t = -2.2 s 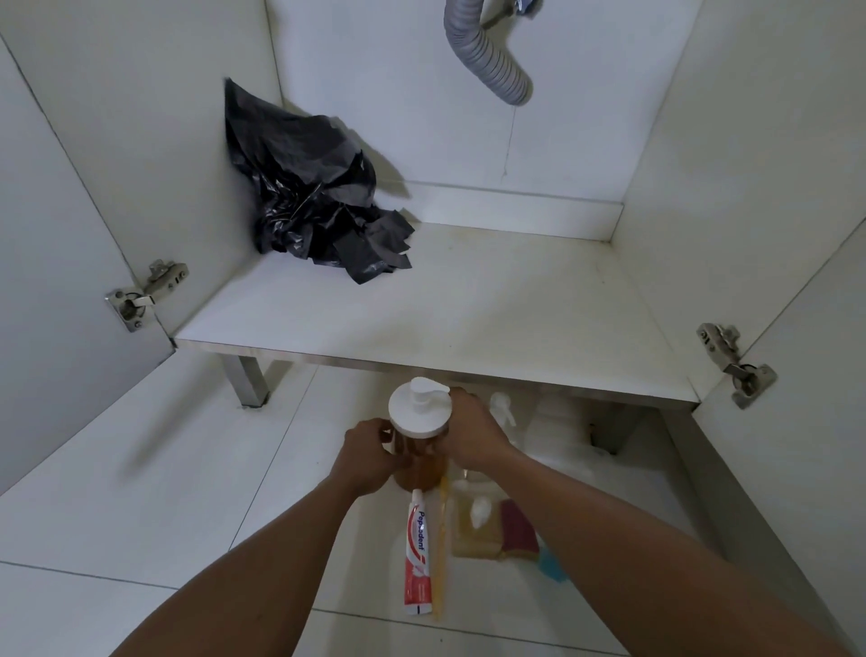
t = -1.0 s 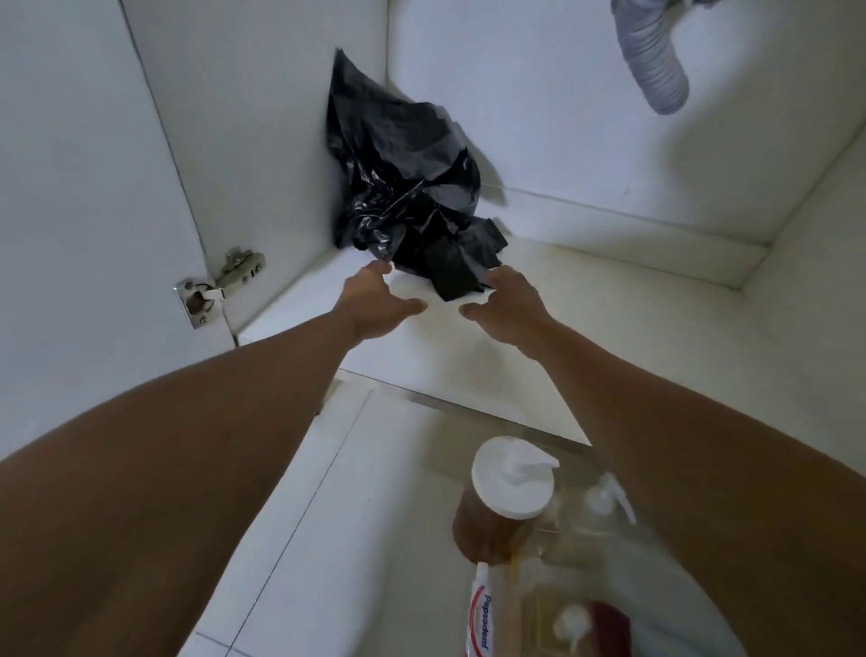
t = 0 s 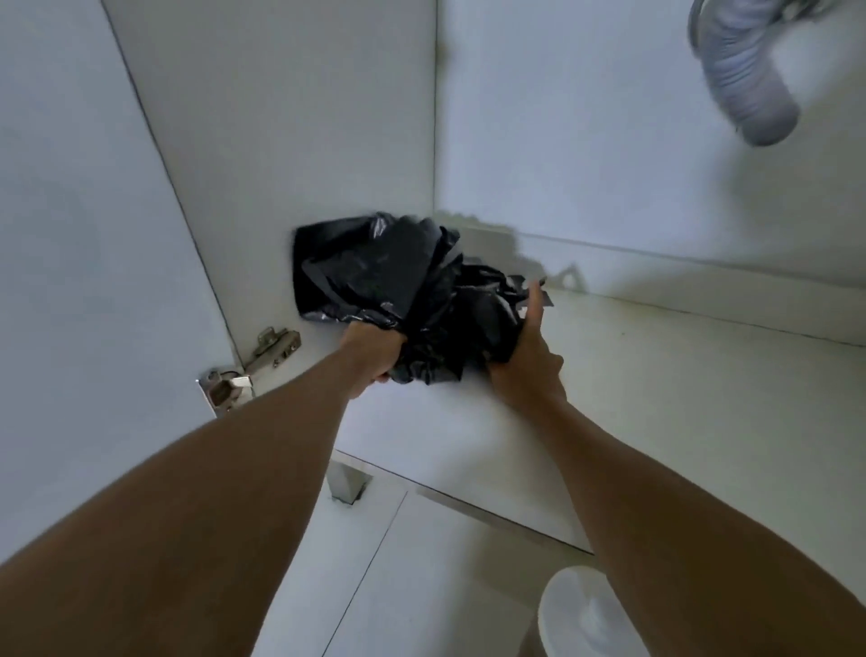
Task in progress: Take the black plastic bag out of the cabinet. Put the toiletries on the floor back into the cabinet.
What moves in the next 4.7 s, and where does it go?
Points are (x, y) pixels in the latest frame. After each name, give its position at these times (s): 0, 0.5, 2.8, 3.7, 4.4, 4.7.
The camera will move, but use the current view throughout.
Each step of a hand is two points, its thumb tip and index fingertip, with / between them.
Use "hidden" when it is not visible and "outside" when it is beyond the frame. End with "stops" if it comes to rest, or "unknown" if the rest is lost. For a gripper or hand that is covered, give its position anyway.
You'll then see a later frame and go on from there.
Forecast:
black plastic bag: (413, 298) (293, 482) outside stops
left hand: (400, 341)/(398, 348) (304, 572)/(297, 555) outside outside outside outside
right hand: (484, 347)/(533, 282) (393, 514)/(390, 441) outside outside outside outside

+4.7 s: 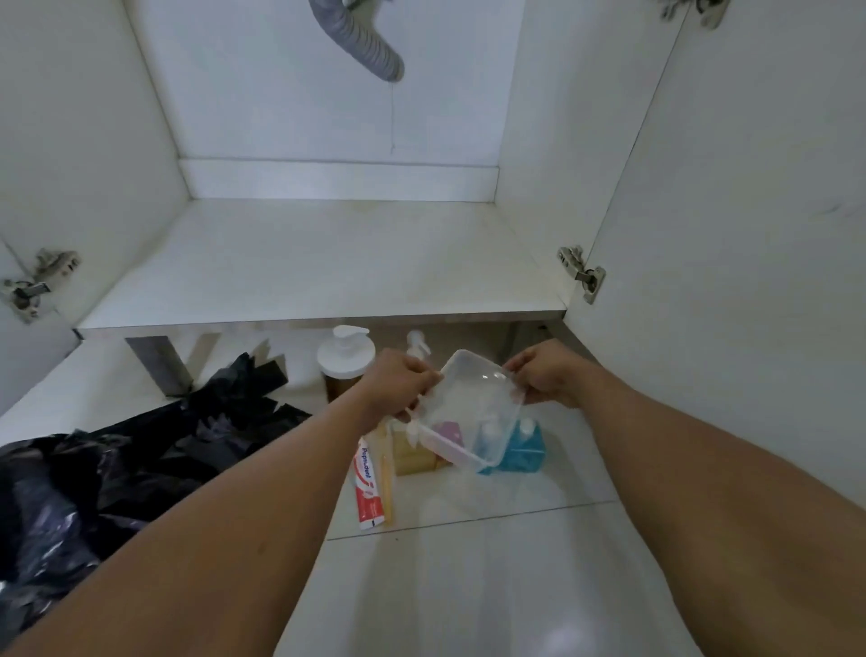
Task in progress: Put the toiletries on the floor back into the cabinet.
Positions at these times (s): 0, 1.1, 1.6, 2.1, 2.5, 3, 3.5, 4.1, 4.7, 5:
clear plastic container: (467, 409) (416, 604) stops
red and white toothpaste tube: (367, 484) (367, 484) (363, 475) (361, 474) (352, 456) (358, 478) (391, 539) (390, 588) (394, 602) (395, 602)
yellow toothbrush: (388, 477) (388, 477) (382, 454) (380, 451) (384, 449) (404, 471) (410, 538) (412, 559) (408, 571) (406, 574)
left hand: (438, 373)/(436, 381) (349, 493)/(334, 514) (372, 482)/(351, 479) (372, 486)/(355, 482) (368, 478)/(355, 468) (362, 465)/(348, 450) (395, 526)/(380, 505) (398, 541)/(376, 505) (381, 559)/(375, 524) (381, 559)/(366, 501)
right hand: (516, 385)/(505, 377) (401, 483)/(394, 474) (390, 495)/(391, 484) (381, 481)/(390, 464) (380, 470)/(386, 457) (398, 504)/(393, 483) (399, 558)/(415, 541) (399, 558)/(411, 535) (399, 575)/(410, 551) (394, 568)/(415, 551)

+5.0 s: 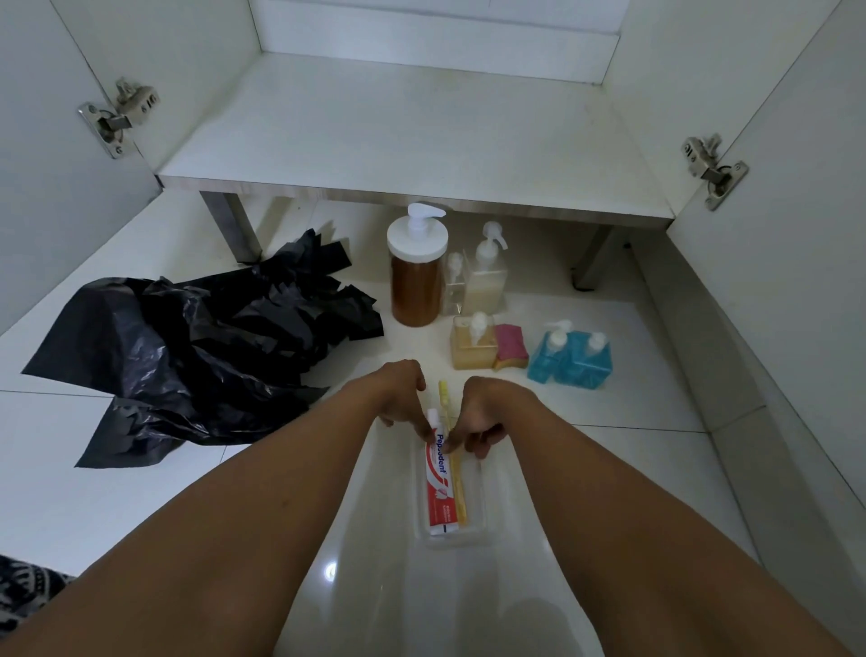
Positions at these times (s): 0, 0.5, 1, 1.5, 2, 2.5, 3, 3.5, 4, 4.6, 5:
clear plastic container: (455, 488) (458, 480) (414, 307) outside hidden hidden hidden hidden hidden hidden hidden
red and white toothpaste tube: (440, 477) (440, 473) (388, 308) outside hidden hidden hidden hidden hidden hidden hidden
yellow toothbrush: (453, 456) (454, 459) (406, 291) outside hidden hidden hidden hidden hidden hidden hidden
left hand: (432, 438)/(420, 386) (424, 479)/(417, 473) (368, 307)/(372, 305) outside unknown
right hand: (443, 448)/(464, 439) (494, 480)/(495, 475) (447, 296)/(443, 296) outside unknown

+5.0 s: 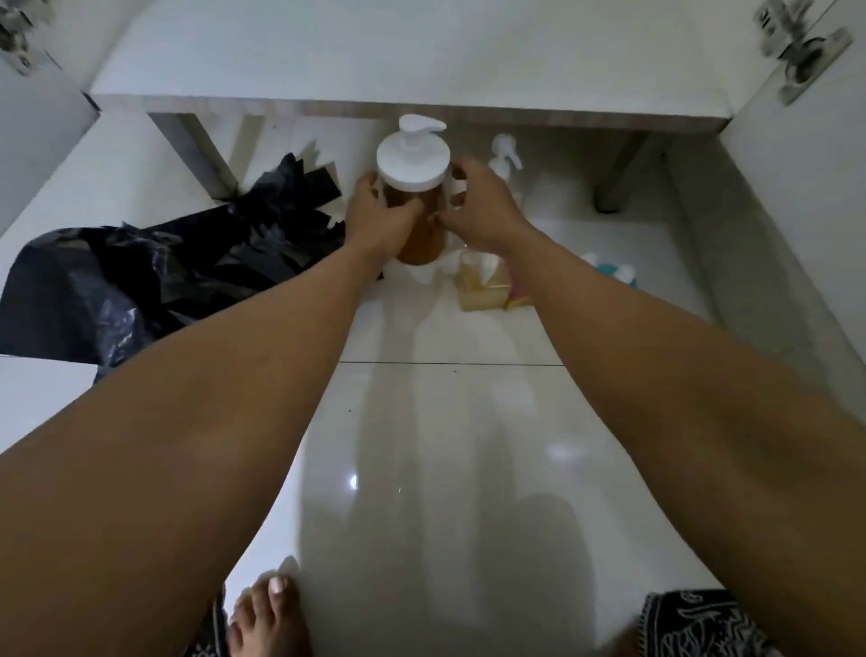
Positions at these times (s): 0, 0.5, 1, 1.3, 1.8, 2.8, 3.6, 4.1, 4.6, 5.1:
large amber pump bottle: (417, 203) (414, 204) (444, 152) (570, 23) outside outside outside outside outside outside
left hand: (432, 205)/(388, 178) (430, 192)/(393, 171) (464, 84)/(441, 105) outside outside (555, 13)/outside (556, 10)/outside (554, 11)/outside (552, 16)/outside (520, 52)/(510, 33)
right hand: (437, 215)/(445, 172) (425, 206)/(433, 173) (442, 139)/(488, 85) (503, 46)/outside outside outside outside outside outside (593, 72)/(586, 77)

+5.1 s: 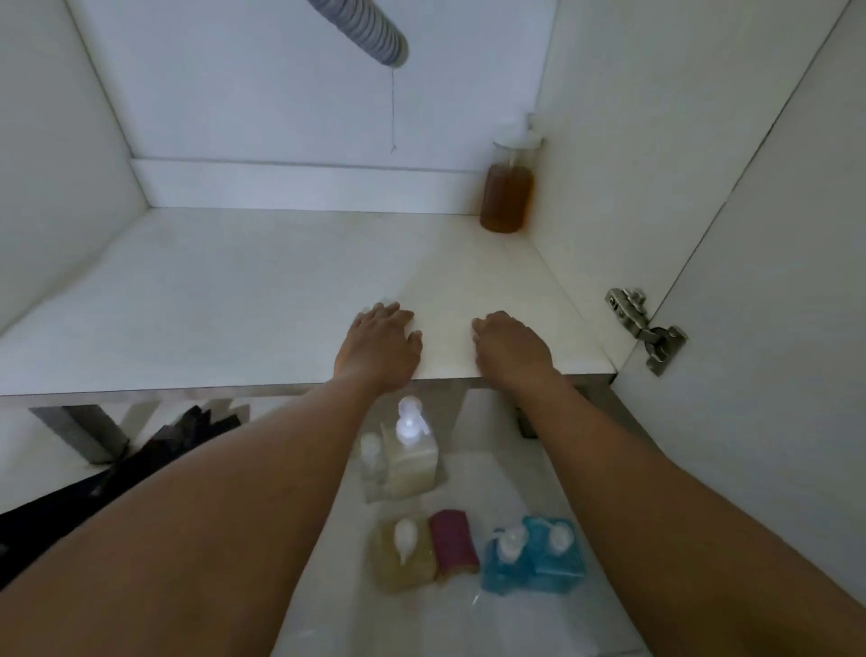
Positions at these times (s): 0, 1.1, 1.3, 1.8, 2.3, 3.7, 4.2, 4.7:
cream square pump bottle: (410, 454) (411, 448) (414, 455) (429, 435) (455, 375) (538, 260) (526, 218) (519, 212)
small clear pump bottle: (372, 465) (372, 463) (372, 462) (382, 460) (366, 352) (421, 265) (444, 245) (445, 240)
left hand: (416, 327)/(408, 308) (376, 496)/(337, 429) (384, 488)/(356, 434) (395, 483)/(371, 431) (389, 357)/(349, 312) (439, 293)/(419, 273) (460, 273)/(437, 252) (462, 271)/(435, 248)
right hand: (485, 338)/(481, 337) (399, 479)/(408, 415) (407, 478)/(416, 417) (416, 478)/(431, 405) (441, 371)/(477, 301) (501, 282)/(553, 268) (498, 242)/(539, 226) (503, 236)/(528, 203)

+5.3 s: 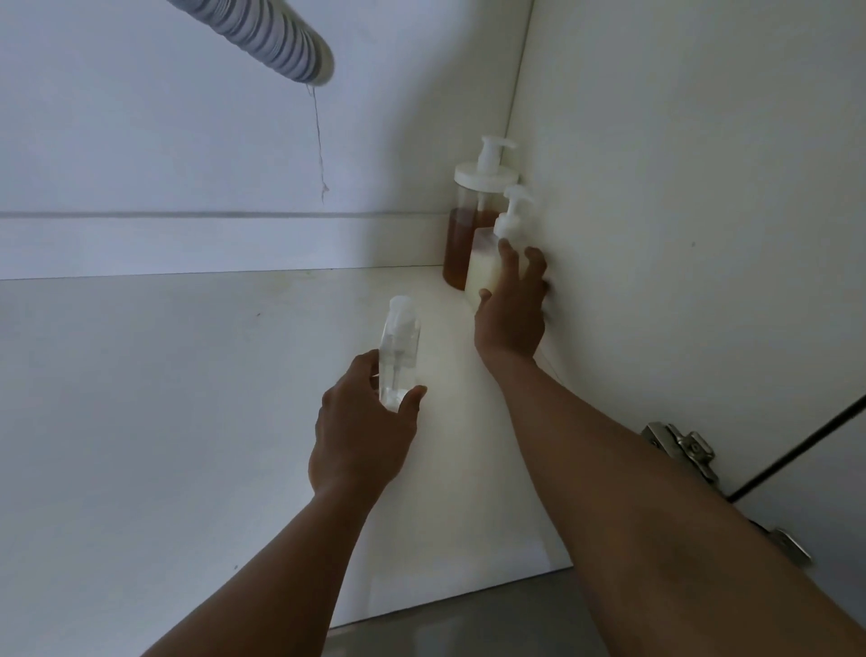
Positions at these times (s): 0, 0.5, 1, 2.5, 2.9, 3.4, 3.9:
small clear pump bottle: (399, 355) (432, 359) (485, 323) (550, 350) stops
left hand: (424, 386)/(385, 351) (447, 400)/(404, 352) (441, 399)/(404, 364) (433, 412)/(412, 407) (386, 623)/(384, 606) outside outside
right hand: (489, 297)/(505, 244) (440, 313)/(431, 300) (466, 315)/(504, 287) (513, 421)/(513, 415) (545, 598)/(531, 573) outside outside

